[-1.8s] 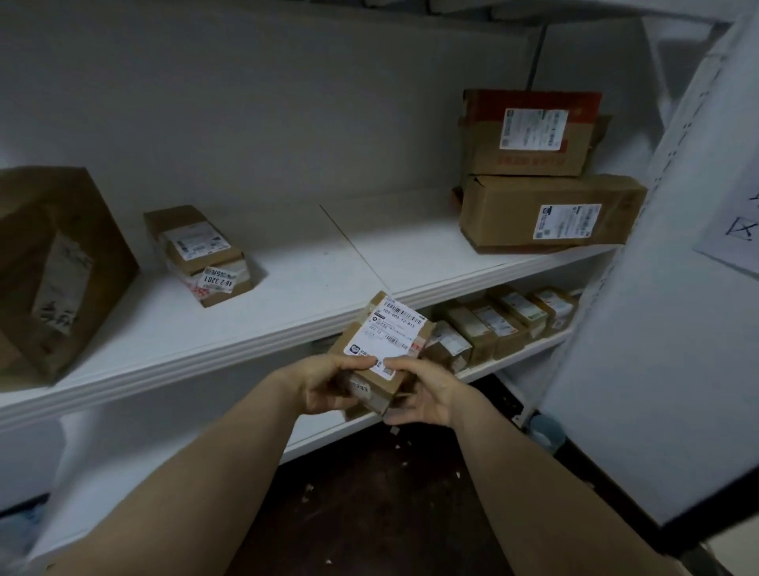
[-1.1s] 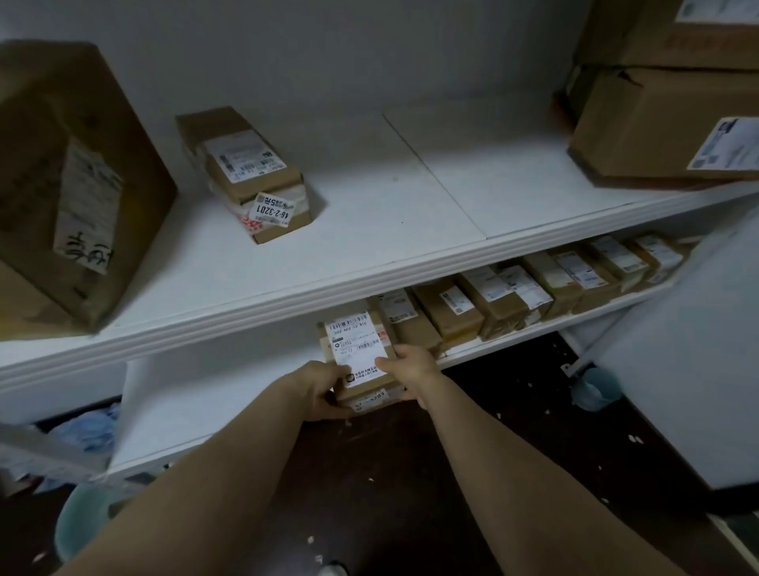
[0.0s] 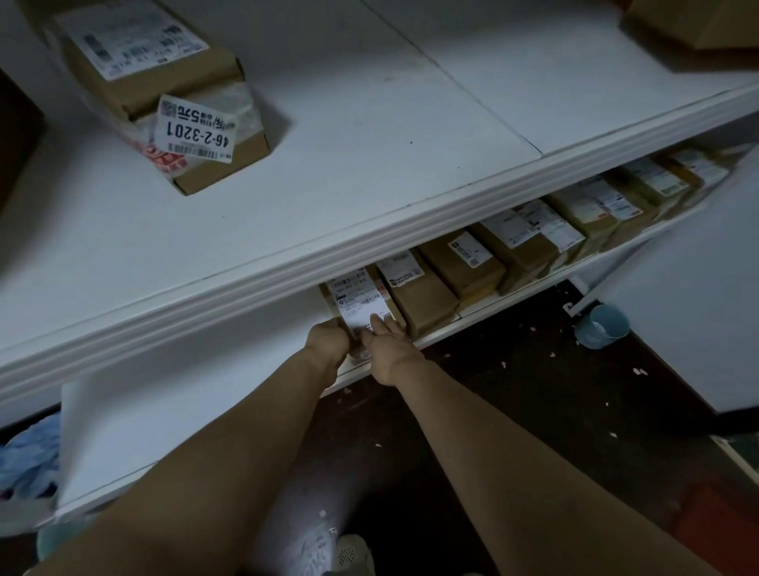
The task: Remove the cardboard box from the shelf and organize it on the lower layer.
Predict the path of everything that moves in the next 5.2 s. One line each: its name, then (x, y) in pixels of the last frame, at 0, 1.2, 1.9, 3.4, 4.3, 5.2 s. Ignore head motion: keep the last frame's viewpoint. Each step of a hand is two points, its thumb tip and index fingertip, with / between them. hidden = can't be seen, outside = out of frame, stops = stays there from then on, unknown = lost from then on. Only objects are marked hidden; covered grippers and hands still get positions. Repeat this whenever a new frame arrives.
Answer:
small cardboard box with white label: (362, 306) (363, 331) stops
long narrow box with red-printed tape: (148, 83) (148, 83) (126, 64) (258, 56) (319, 145) (366, 211)
left hand: (348, 348)/(361, 338) (111, 135)/(147, 130) (12, 68)/(32, 101) (79, 4)/(143, 85) (371, 233)/(191, 149) (483, 83)/(339, 136)
right hand: (384, 361)/(360, 322) (239, 173)/(246, 107) (70, 105)/(162, 16) (300, 148)/(275, 30) unknown

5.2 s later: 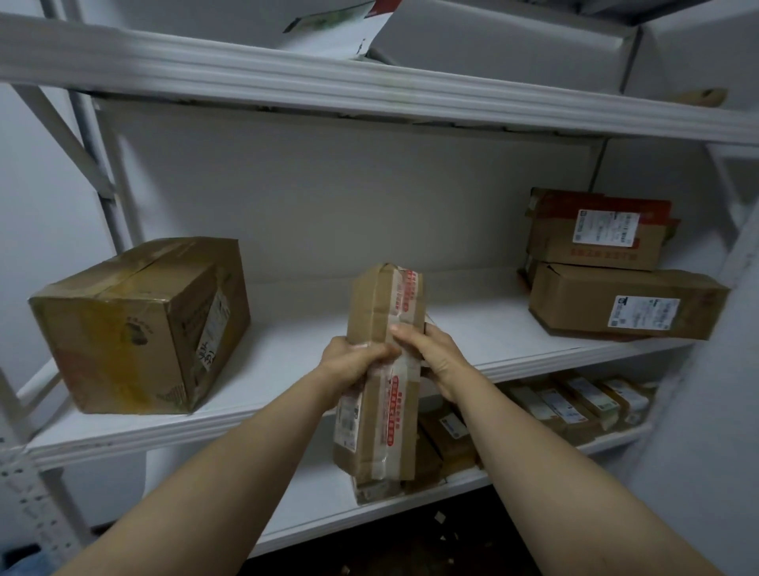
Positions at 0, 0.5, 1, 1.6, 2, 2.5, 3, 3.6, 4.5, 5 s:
long narrow box with red-printed tape: (382, 374) (399, 378) (387, 385) (350, 505) (363, 513) (318, 496) (312, 465) (319, 468) (299, 469) (270, 484)
left hand: (402, 346)/(377, 349) (395, 332)/(382, 333) (384, 419)/(364, 342) (362, 504)/(378, 445) (309, 496)/(293, 486) (323, 506)/(303, 510) (302, 497)/(301, 495) (315, 493)/(308, 492) (298, 536)/(251, 484) (210, 508)/(198, 467)
right hand: (388, 329)/(393, 325) (428, 339)/(415, 330) (417, 406)/(396, 345) (407, 457)/(397, 395) (385, 488)/(406, 484) (340, 493)/(358, 509) (327, 486)/(337, 488) (334, 509)/(339, 502) (321, 520)/(309, 514) (308, 505)/(309, 460)

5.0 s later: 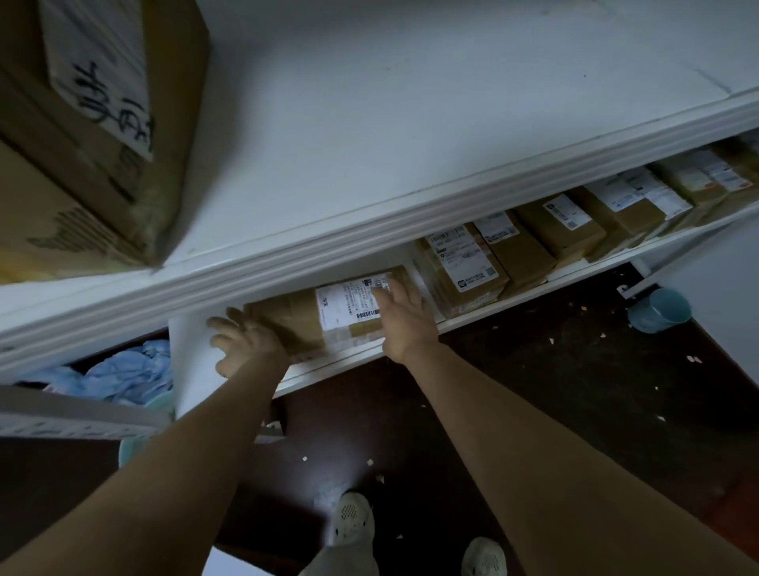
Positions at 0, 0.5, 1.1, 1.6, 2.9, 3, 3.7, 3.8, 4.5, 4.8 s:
long narrow box with red-printed tape: (332, 317) (337, 300) (378, 297) (391, 286) (398, 276) stops
large cardboard box with yellow tape: (89, 137) (89, 137) (89, 137) (89, 137) outside (14, 53) outside outside (186, 57) (253, 62)
left hand: (261, 349)/(223, 305) (319, 315)/(261, 314) (379, 303)/(365, 299) (379, 307)/(372, 286) unknown
right hand: (391, 337)/(377, 282) (397, 334)/(389, 279) (380, 322)/(405, 284) (405, 311)/(406, 289) unknown

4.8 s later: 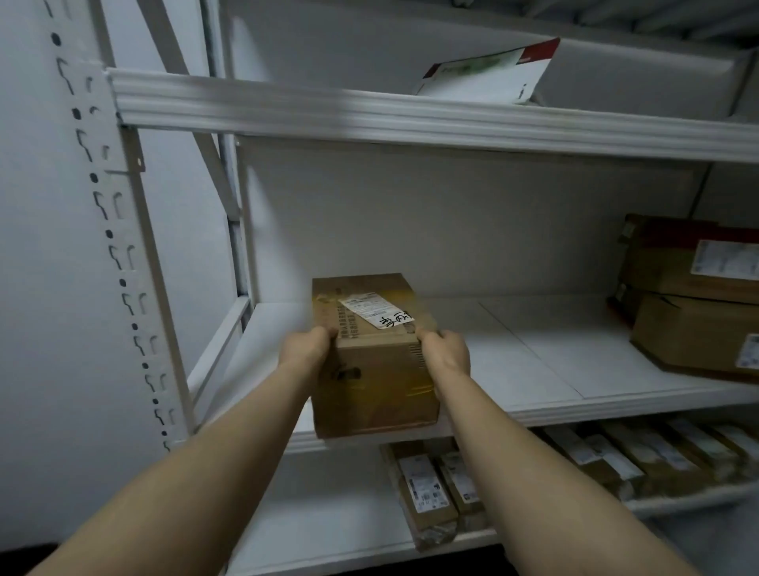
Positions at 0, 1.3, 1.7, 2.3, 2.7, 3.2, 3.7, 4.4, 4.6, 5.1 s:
large cardboard box with yellow tape: (372, 354) (429, 391) (428, 414) (420, 460) (450, 428) (468, 448) (469, 488) (471, 499) (474, 505) (471, 542)
left hand: (334, 324)/(329, 338) (441, 423)/(407, 420) (412, 494)/(406, 456) (360, 428)/(360, 439) (374, 483)/(373, 472) (433, 448)/(414, 511) (442, 426)/(402, 495) (419, 454)/(418, 495) (418, 487)/(416, 514) outside
right hand: (420, 327)/(420, 342) (508, 443)/(554, 439) (516, 477)/(560, 468) (538, 457)/(516, 492) (590, 503)/(588, 504) outside/(635, 568) outside/(633, 549) (696, 520)/(624, 534) (707, 528)/(629, 545) outside

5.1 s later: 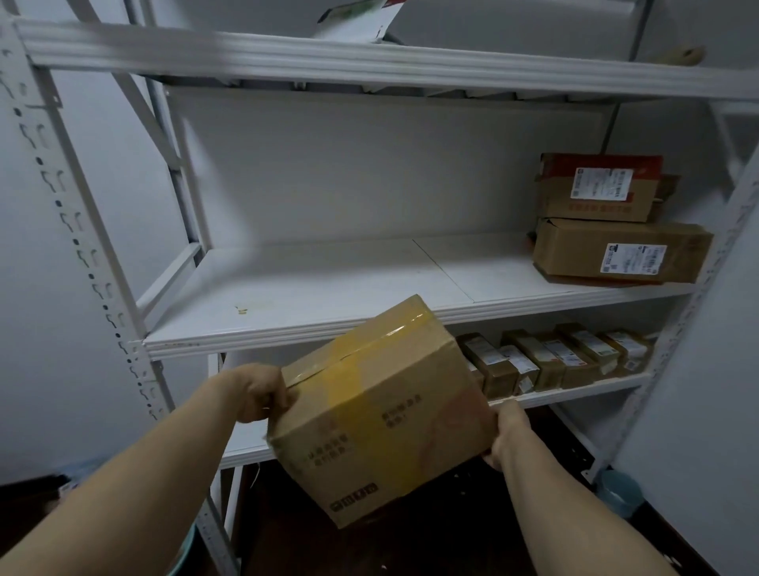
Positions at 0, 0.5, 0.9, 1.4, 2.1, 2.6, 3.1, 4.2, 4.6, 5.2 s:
large cardboard box with yellow tape: (379, 412) (337, 423) (302, 454) (236, 455) (253, 410) (272, 405) (274, 408) (265, 398) (268, 399) (250, 411)
left hand: (276, 411)/(287, 400) (273, 409)/(262, 423) (254, 424)/(211, 455) (192, 436)/(143, 447) (221, 435)/(216, 438) (249, 409)/(249, 413) (234, 444)/(220, 450) (218, 388)/(203, 395) (224, 382)/(204, 385) (230, 426)/(202, 448)
right hand: (488, 408)/(470, 408) (432, 410)/(429, 420) (380, 411)/(385, 445) (311, 400)/(302, 417) (274, 408)/(296, 388) (268, 395)/(319, 397) (272, 419)/(320, 406) (278, 422)/(295, 389) (288, 425)/(301, 393) (283, 415)/(284, 391)

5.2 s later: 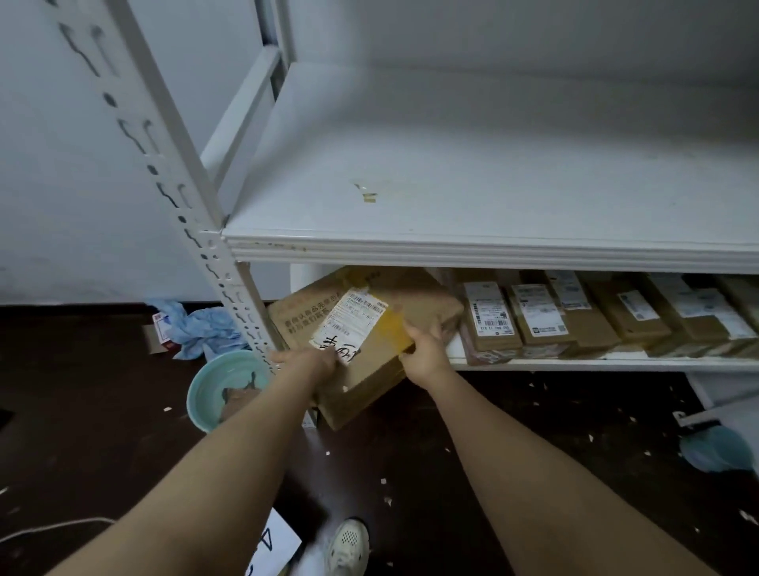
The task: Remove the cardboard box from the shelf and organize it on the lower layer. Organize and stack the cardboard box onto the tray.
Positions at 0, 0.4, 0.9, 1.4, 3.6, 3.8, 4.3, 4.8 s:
large cardboard box with yellow tape: (362, 335) (366, 331) (401, 317) (416, 308) hidden hidden hidden hidden
left hand: (337, 351)/(300, 364) (318, 329)/(273, 330) (367, 311)/(358, 321) (403, 324)/(364, 309) outside outside outside outside
right hand: (409, 355)/(407, 316) (375, 387)/(388, 323) (438, 337)/(440, 301) (477, 360)/(463, 311) outside outside outside outside

